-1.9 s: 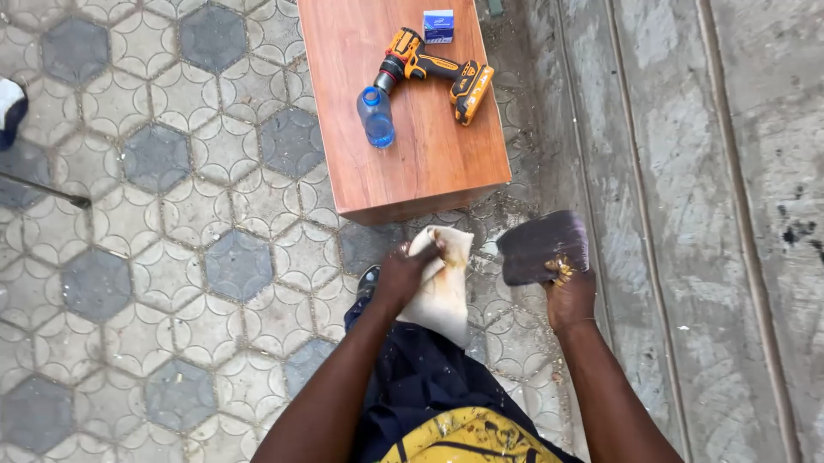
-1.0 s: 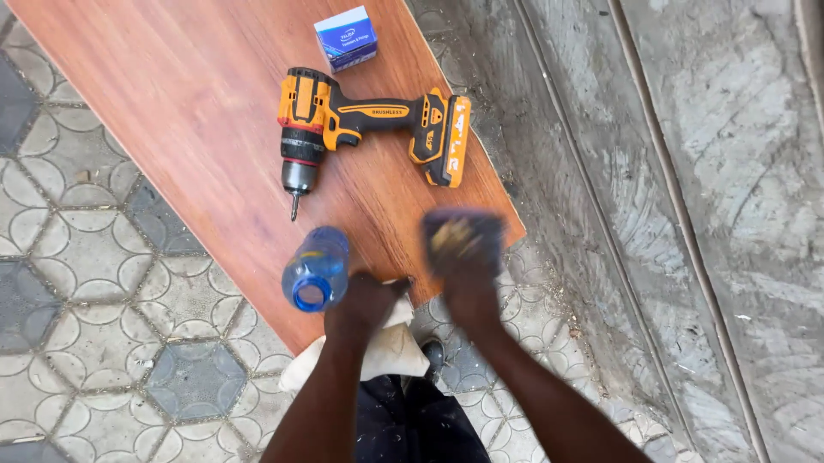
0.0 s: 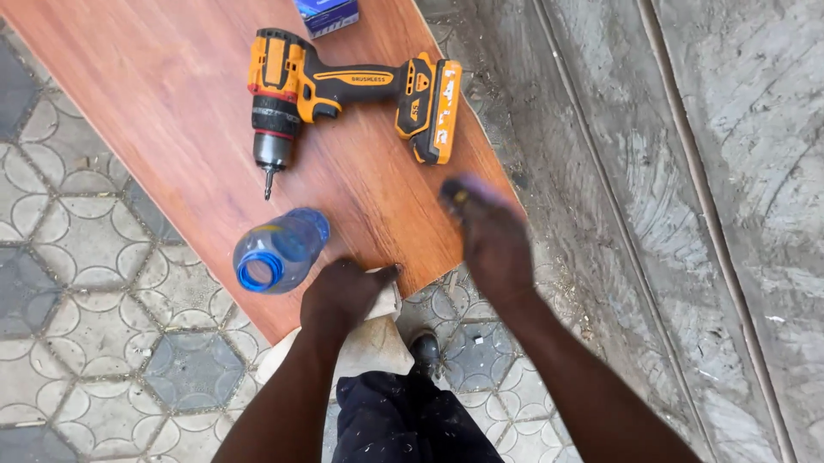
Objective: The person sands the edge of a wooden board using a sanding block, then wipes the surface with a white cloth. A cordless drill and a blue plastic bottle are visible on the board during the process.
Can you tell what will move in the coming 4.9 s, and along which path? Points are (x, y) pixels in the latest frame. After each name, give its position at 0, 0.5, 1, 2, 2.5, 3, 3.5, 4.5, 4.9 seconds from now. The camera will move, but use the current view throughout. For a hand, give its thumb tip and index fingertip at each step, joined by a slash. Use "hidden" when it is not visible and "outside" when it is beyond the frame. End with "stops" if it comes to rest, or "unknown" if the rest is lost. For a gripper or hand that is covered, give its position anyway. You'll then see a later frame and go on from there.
dark folded sandpaper: (474, 197) (469, 226) (476, 207) (441, 261) (442, 251) (470, 211) (477, 234) (467, 232) (458, 226)
stained white cloth: (360, 341) (354, 341) (352, 342) (349, 343) (348, 346) stops
left hand: (401, 266)/(366, 283) (398, 267)/(355, 276) (391, 270)/(357, 277) (390, 265)/(358, 280) (376, 279)/(363, 279) (355, 285)/(374, 277) (357, 288)/(375, 281) (378, 273)/(358, 287) (377, 273)/(358, 285)
right hand: (451, 206)/(440, 186) (460, 215)/(485, 202) (478, 182)/(494, 176) (440, 221)/(454, 238) (449, 196)/(458, 220) (467, 173)/(486, 184) (461, 207)/(474, 212) (450, 202)/(468, 214) (446, 189)/(453, 202)

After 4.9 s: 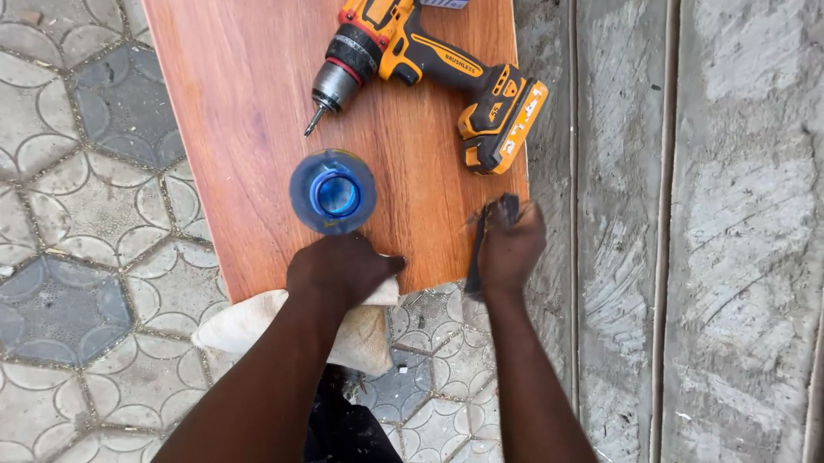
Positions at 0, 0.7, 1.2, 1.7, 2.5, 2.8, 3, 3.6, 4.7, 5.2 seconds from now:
dark folded sandpaper: (483, 242) (465, 260) (463, 264) (486, 234) (482, 247) (484, 245) (479, 264) (484, 255) (476, 249) (466, 251)
right hand: (483, 202)/(488, 217) (478, 216)/(487, 236) (480, 217)/(484, 235) (511, 194)/(515, 209) (491, 205)/(497, 221) (484, 200)/(489, 214) (488, 227)/(497, 244) (482, 212)/(487, 227) (484, 204)/(490, 219) (464, 207)/(488, 217)

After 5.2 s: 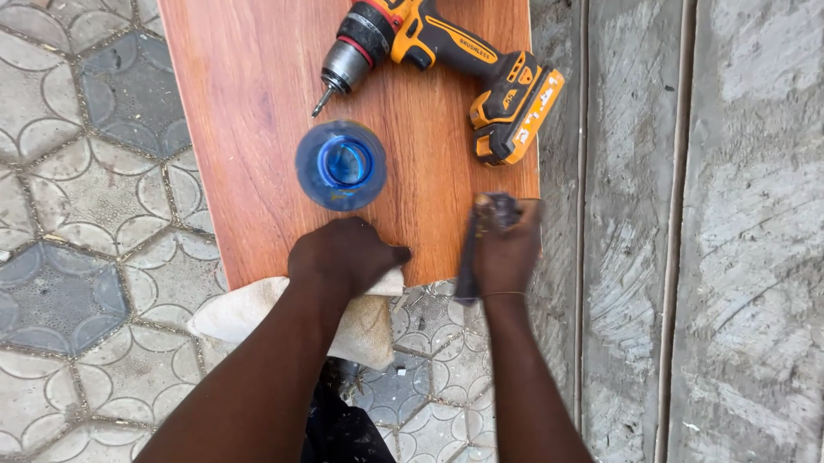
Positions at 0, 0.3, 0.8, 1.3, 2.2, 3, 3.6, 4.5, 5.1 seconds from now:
dark folded sandpaper: (474, 244) (430, 212) (430, 212) (430, 212) (430, 212) (430, 212) (430, 212) (445, 226) (506, 228)
right hand: (473, 199)/(497, 211) (469, 236)/(478, 207) (472, 251)/(475, 228) (515, 213)/(495, 202) (497, 195)/(531, 178) (491, 204)/(524, 179) (480, 196)/(515, 174) (440, 245)/(465, 236) (507, 269)/(514, 228)

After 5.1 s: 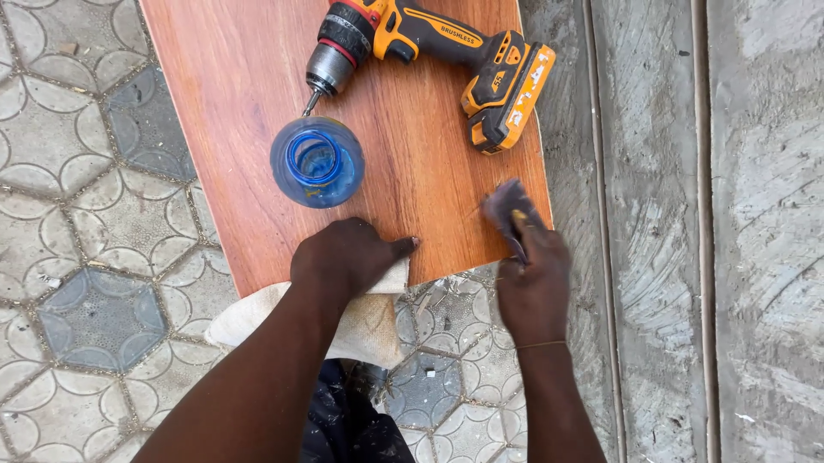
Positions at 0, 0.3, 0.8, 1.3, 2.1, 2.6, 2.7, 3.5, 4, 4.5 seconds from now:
dark folded sandpaper: (511, 215) (510, 200) (493, 235) (517, 192) stops
stained white cloth: (345, 322) (347, 320) (348, 318) (347, 319) (385, 288) (388, 285) (391, 283) (389, 286) (393, 282) (366, 349)
left hand: (405, 235)/(372, 249) (409, 235)/(373, 249) (413, 236)/(371, 257) (382, 232)/(370, 236) (373, 213)/(369, 238) (378, 211)/(371, 234) (377, 211)/(373, 234) (377, 211)/(373, 237) (375, 214)/(371, 236) (377, 287)/(379, 261)
right hand: (517, 258)/(522, 216) (490, 224)/(499, 195) (459, 252)/(467, 217) (481, 191)/(515, 168) stops

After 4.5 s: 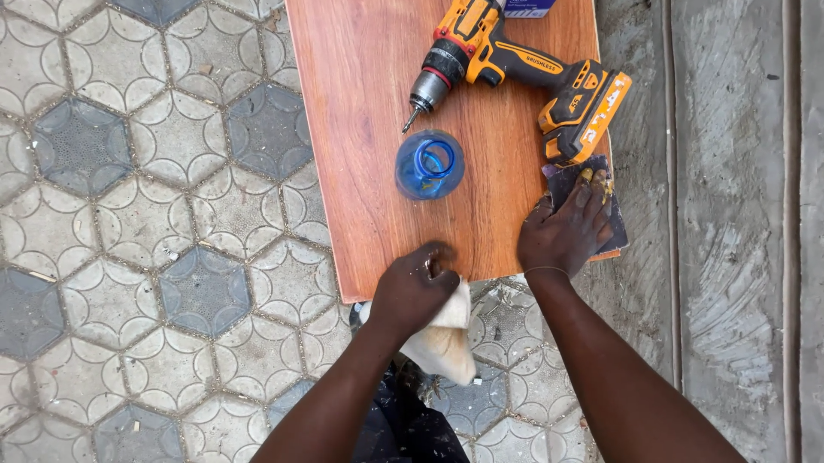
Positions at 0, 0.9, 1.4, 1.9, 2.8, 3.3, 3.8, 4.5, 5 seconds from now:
dark folded sandpaper: (586, 206) (585, 207) (587, 205) (588, 205) (587, 206) (585, 205) (587, 203) (591, 255) (586, 242)
stained white cloth: (438, 328) (466, 280) (467, 280) (468, 283) (466, 283) (465, 282) (470, 325) (495, 292) (494, 295)
left hand: (452, 275)/(453, 255) (449, 226)/(453, 216) (450, 230)/(452, 223) (452, 232)/(451, 229) (453, 234)/(454, 228) (455, 230)/(454, 232) (497, 239)/(482, 245) (517, 212)/(480, 242) (518, 209)/(475, 238)
right hand: (548, 202)/(583, 178) (549, 201)/(584, 179) (549, 199)/(584, 179) (547, 199)/(584, 179) (548, 201)/(584, 177) (548, 201)/(584, 179) (545, 201)/(583, 175) (595, 241)/(594, 228) (585, 216)/(587, 218)

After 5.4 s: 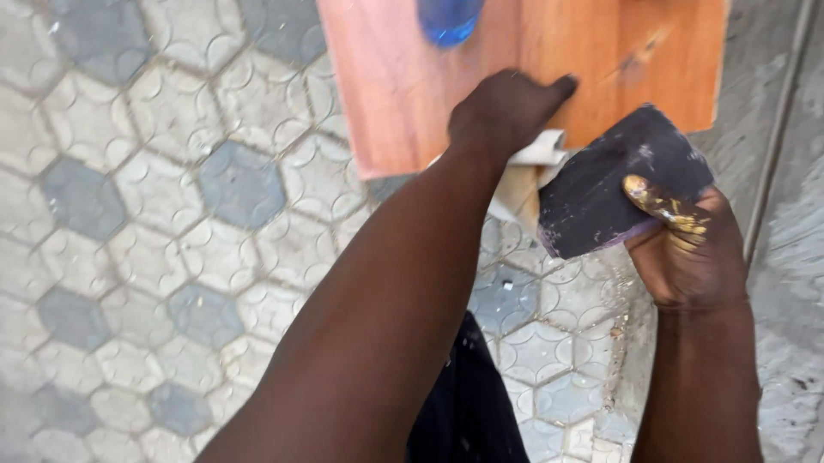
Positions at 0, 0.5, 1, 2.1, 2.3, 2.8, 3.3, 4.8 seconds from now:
dark folded sandpaper: (621, 181) (563, 394) (438, 400) (587, 276) (688, 212) (630, 117) (637, 125) (633, 111)
stained white cloth: (525, 177) (303, 306) (322, 346) (433, 267) (480, 196) (514, 156) stops
left hand: (573, 76)/(539, 106) (364, 314)/(365, 317) (359, 328)/(357, 318) (495, 214)/(471, 220) (558, 127)/(507, 132) (569, 72)/(524, 70) (579, 72)/(533, 80) (590, 71)/(527, 87)
right hand: (630, 185)/(636, 140) (578, 410)/(579, 411) (460, 429)/(457, 390) (640, 270)/(644, 256) (690, 197)/(701, 192) (643, 97)/(659, 90) (638, 92)/(696, 86) (637, 65)/(644, 88)

